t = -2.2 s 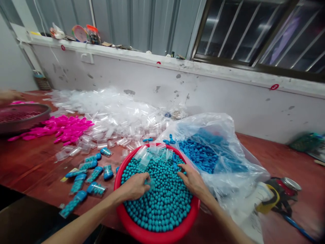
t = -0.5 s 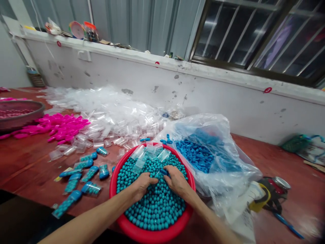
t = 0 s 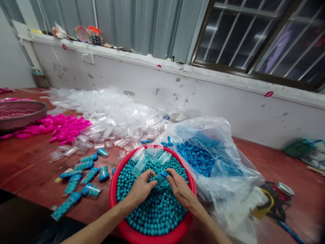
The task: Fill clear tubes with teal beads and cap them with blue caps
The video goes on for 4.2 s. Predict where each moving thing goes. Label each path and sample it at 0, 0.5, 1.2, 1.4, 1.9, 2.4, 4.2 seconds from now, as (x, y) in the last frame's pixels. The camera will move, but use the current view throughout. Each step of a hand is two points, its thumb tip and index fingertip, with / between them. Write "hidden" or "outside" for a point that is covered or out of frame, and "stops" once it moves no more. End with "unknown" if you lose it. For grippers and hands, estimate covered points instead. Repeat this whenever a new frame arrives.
clear plastic tube: (154, 180) (153, 183) (154, 186) (154, 187) (150, 187) (152, 186) (91, 183)
blue cap: (165, 174) (158, 177) (158, 178) (158, 180) (154, 181) (154, 179) (98, 176)
left hand: (157, 182)/(156, 179) (157, 183)/(156, 179) (156, 185)/(156, 173) (157, 187)/(157, 173) (154, 185)/(155, 177) (154, 185)/(155, 172) (137, 179)/(144, 174)
right hand: (167, 176)/(163, 172) (164, 178)/(161, 179) (163, 178)/(163, 182) (162, 180)/(162, 184) (161, 187)/(157, 183) (148, 204)/(152, 173) (166, 182)/(163, 180)

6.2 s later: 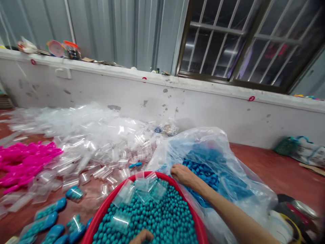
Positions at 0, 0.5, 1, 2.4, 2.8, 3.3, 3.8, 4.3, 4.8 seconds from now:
blue cap: hidden hidden hidden hidden hidden hidden (149, 239) outside outside
handful of blue caps: hidden (194, 172) (192, 179) hidden (171, 210) stops
blue cap: (135, 165) (135, 165) (135, 165) (133, 166) (131, 157) hidden hidden hidden hidden
right hand: (173, 176)/(170, 178) (189, 168)/(189, 166) (185, 165)/(180, 175) (131, 167)/(132, 163) (134, 152)/(131, 159) outside (160, 238)/(155, 227) outside/(143, 243) outside/(148, 238)

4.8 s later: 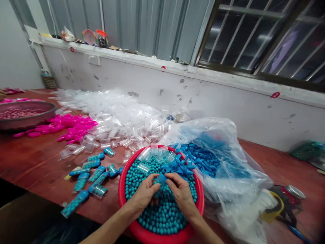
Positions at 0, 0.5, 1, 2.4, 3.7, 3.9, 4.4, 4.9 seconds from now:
clear plastic tube: (157, 184) (155, 185) (155, 185) (98, 158) stops
blue cap: (162, 178) (159, 179) (159, 180) (100, 156) stops
clear plastic tube: (144, 169) (144, 169) (144, 169) (144, 169) (159, 185) (158, 180) (158, 181) (157, 183)
blue cap: hidden hidden hidden hidden (174, 165) (165, 172) (162, 176) (161, 179)
left hand: (163, 185)/(162, 178) (161, 183)/(161, 174) (160, 181)/(160, 176) (113, 170)/(117, 160) (165, 182)/(165, 181) (164, 180)/(163, 177) (164, 181)/(161, 171) (162, 181)/(161, 175)
right hand: (168, 180)/(163, 176) (165, 181)/(160, 179) (166, 180)/(168, 172) (159, 186)/(155, 177) (171, 167)/(171, 167) (168, 176)/(166, 174) (167, 178)/(163, 178) (168, 185)/(162, 177)

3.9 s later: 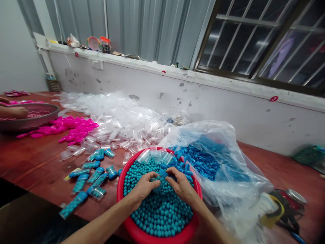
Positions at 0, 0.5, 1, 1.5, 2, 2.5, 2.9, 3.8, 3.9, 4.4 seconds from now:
clear plastic tube: (156, 182) (156, 183) (155, 185) (157, 187) (158, 188) (159, 191) (135, 180) (84, 173) stops
blue cap: (163, 174) (160, 177) (159, 180) (158, 180) (159, 181) (159, 184) (140, 175) (89, 169) stops
clear plastic tube: hidden hidden hidden hidden hidden hidden (144, 156) (146, 156) (154, 168) (146, 181)
left hand: (162, 181)/(161, 179) (162, 182)/(159, 172) (160, 182)/(160, 177) (161, 185)/(162, 173) (163, 187)/(163, 174) (163, 188)/(166, 181) (139, 178)/(141, 166) (143, 158)/(148, 154) (149, 171)/(154, 166) (145, 183)/(149, 179)
right hand: (166, 178)/(164, 176) (165, 180)/(161, 180) (166, 186)/(160, 178) (152, 210)/(158, 172) (153, 204)/(161, 172) (154, 203)/(159, 176) (155, 200)/(158, 173) (163, 176)/(160, 163) (160, 174)/(154, 160) (171, 175)/(166, 170)

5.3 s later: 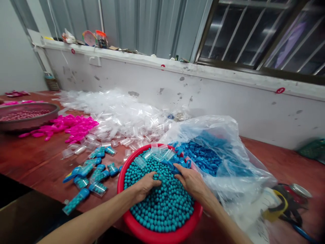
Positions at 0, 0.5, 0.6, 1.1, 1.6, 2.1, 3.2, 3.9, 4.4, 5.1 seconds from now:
clear plastic tube: (150, 177) (152, 177) (152, 178) (153, 182) (152, 183) (153, 184) (154, 182) (155, 183) (153, 183) (112, 166)
blue cap: (176, 168) (164, 174) (165, 174) (164, 177) (162, 175) (160, 172) (159, 176) (158, 178) (156, 178) (120, 160)
left hand: (163, 185)/(164, 179) (157, 179)/(156, 176) (156, 179)/(154, 176) (158, 181)/(156, 178) (158, 182)/(157, 179) (158, 182)/(157, 180) (157, 180)/(158, 171) (158, 180)/(159, 172) (156, 181)/(159, 175) (119, 163)/(117, 154)
right hand: (177, 175)/(173, 167) (168, 183)/(165, 182) (167, 179)/(163, 172) (164, 177)/(162, 169) (163, 177)/(159, 169) (160, 176)/(157, 168) (161, 177)/(157, 180) (162, 179)/(161, 166) (148, 195)/(152, 175) (147, 174)/(146, 167)

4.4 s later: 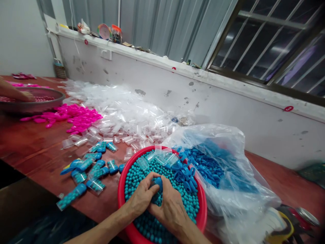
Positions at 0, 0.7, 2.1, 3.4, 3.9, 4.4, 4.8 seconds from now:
clear plastic tube: (155, 188) (114, 163) (94, 171) stops
blue cap: (158, 182) (122, 158) (103, 168) stops
clear plastic tube: hidden hidden (163, 184) (162, 188) (155, 187) (153, 186) (153, 183)
left hand: (160, 186)/(163, 180) (123, 162)/(121, 152) (168, 188)/(166, 190) (164, 181)/(166, 183) (162, 178)/(159, 182) (160, 179)/(159, 180) (159, 178)/(157, 177)
right hand: (150, 201)/(156, 179) (151, 177)/(150, 169) (170, 183)/(168, 182) (174, 187)/(167, 180) (169, 169)/(167, 169) (170, 188)/(165, 188) (165, 179)/(167, 175)

